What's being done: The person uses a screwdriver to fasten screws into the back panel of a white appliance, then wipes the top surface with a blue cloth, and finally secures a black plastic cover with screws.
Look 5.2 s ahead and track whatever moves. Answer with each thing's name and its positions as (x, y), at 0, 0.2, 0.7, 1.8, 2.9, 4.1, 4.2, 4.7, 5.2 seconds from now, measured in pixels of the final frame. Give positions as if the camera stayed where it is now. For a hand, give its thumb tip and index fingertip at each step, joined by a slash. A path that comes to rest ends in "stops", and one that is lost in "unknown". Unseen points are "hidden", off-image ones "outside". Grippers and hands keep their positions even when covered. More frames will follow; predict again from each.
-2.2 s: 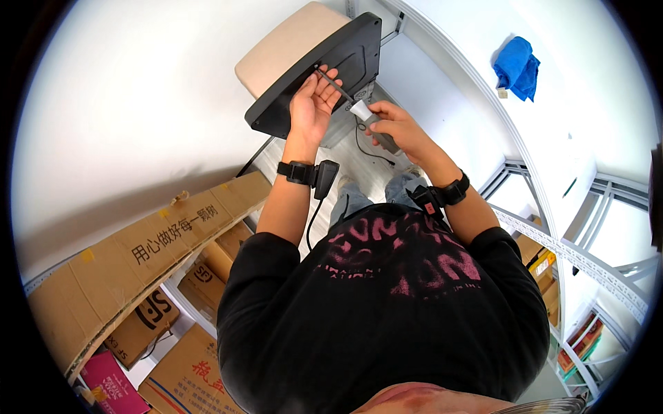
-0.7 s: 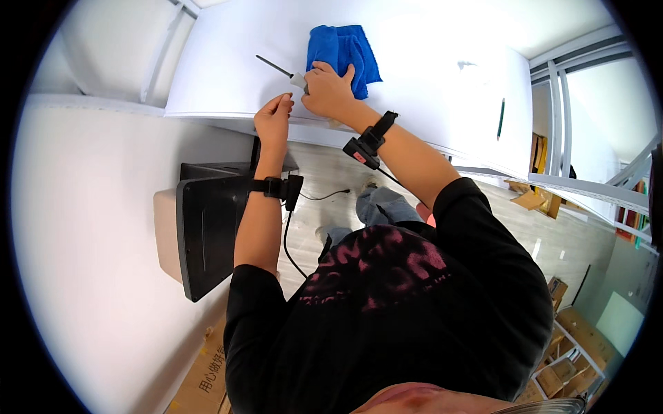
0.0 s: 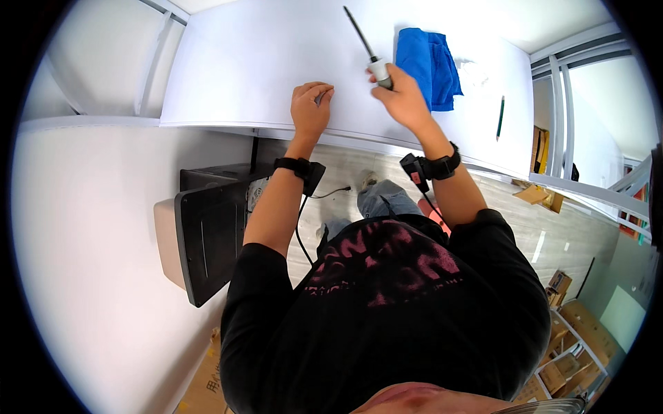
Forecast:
gray-handled screwdriver: (377, 67) (357, 83) (363, 84) (245, 196) (230, 203) (225, 202) stops
small dark screw: (308, 95) (315, 94) (331, 91) stops
left hand: (330, 91)/(330, 88) (329, 93)/(331, 88) (328, 94)/(328, 87) (200, 266)/(192, 253) (200, 192)/(207, 183) (196, 188)/(203, 182) stops
right hand: (376, 91)/(372, 77) (353, 105)/(352, 98) (356, 103)/(354, 96) (264, 216)/(254, 195) (250, 208)/(246, 199) (246, 214)/(240, 198) stops

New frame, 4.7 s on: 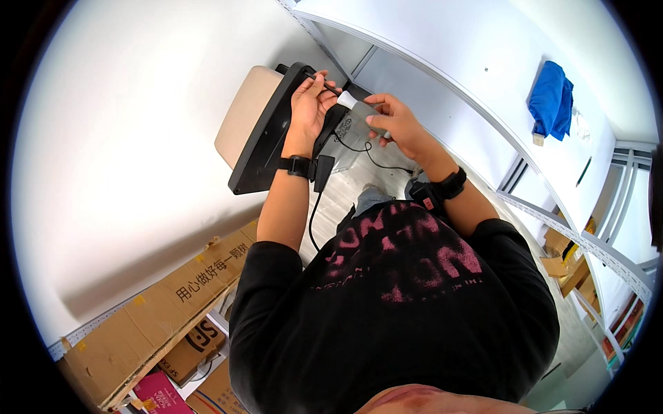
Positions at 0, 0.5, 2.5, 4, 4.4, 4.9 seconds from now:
gray-handled screwdriver: (348, 100) (349, 97) (356, 107) (515, 125) (451, 106) (321, 173)
left hand: (320, 74)/(328, 74) (319, 73)/(329, 74) (316, 76)/(324, 73) (476, 79)/(477, 75) (409, 109)/(411, 104) (272, 181)/(282, 171)
right hand: (368, 119)/(366, 104) (372, 122)/(369, 105) (378, 125)/(369, 110) (528, 149)/(521, 134) (477, 125)/(463, 111) (350, 180)/(336, 171)

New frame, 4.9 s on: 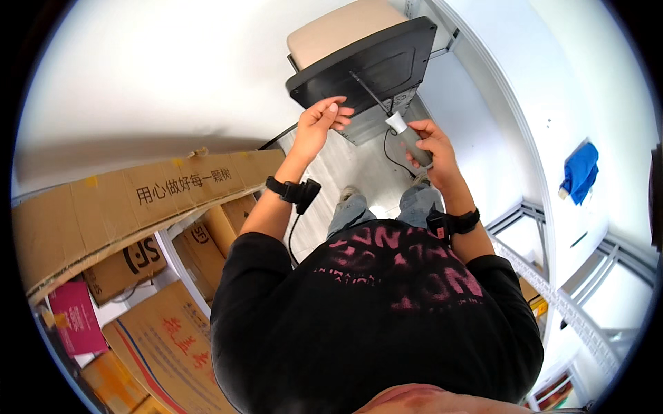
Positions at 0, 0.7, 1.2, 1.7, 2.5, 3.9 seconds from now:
gray-handled screwdriver: (395, 121) (335, 137) (337, 134) (337, 131) stops
left hand: (334, 104)/(346, 101) (313, 94)/(328, 92) (312, 92)/(327, 90) (314, 92)/(327, 94) (319, 95)/(326, 105) (319, 95)/(328, 105)
right hand: (421, 141)/(409, 127) (355, 160)/(348, 147) (358, 153)/(351, 144) (343, 161)/(350, 137) (338, 160)/(345, 140) (339, 158)/(349, 136)

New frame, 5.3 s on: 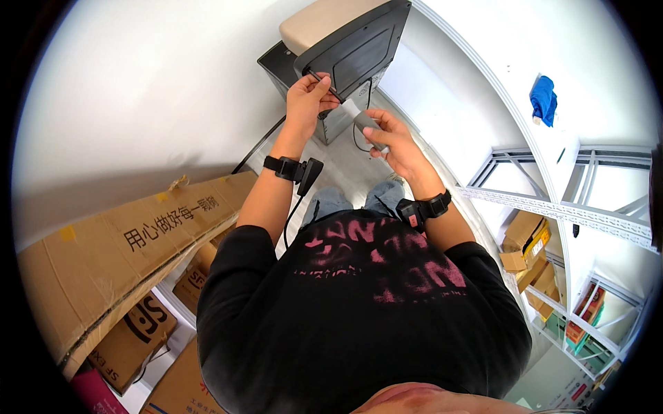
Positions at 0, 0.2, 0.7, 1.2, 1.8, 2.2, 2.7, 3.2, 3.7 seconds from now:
gray-handled screwdriver: (350, 108) (350, 108) (348, 114) (348, 116) (377, 127) (455, 128) (513, 123) (515, 119) (507, 112)
small dark screw: hidden hidden hidden (310, 71) (409, 59) (457, 60) (497, 65) stops
left hand: (325, 77)/(330, 77) (325, 77)/(330, 75) (324, 77)/(328, 74) (323, 77)/(330, 77) (334, 74)/(345, 76) (438, 71)/(439, 78) (496, 67)/(493, 67) (497, 69)/(499, 67) (492, 67)/(493, 66)
right hand: (370, 126)/(366, 114) (374, 128)/(364, 117) (369, 132)/(360, 118) (364, 143)/(359, 121) (395, 153)/(388, 132) (465, 153)/(460, 135) (519, 143)/(515, 131) (521, 139)/(517, 128) (515, 131)/(510, 119)

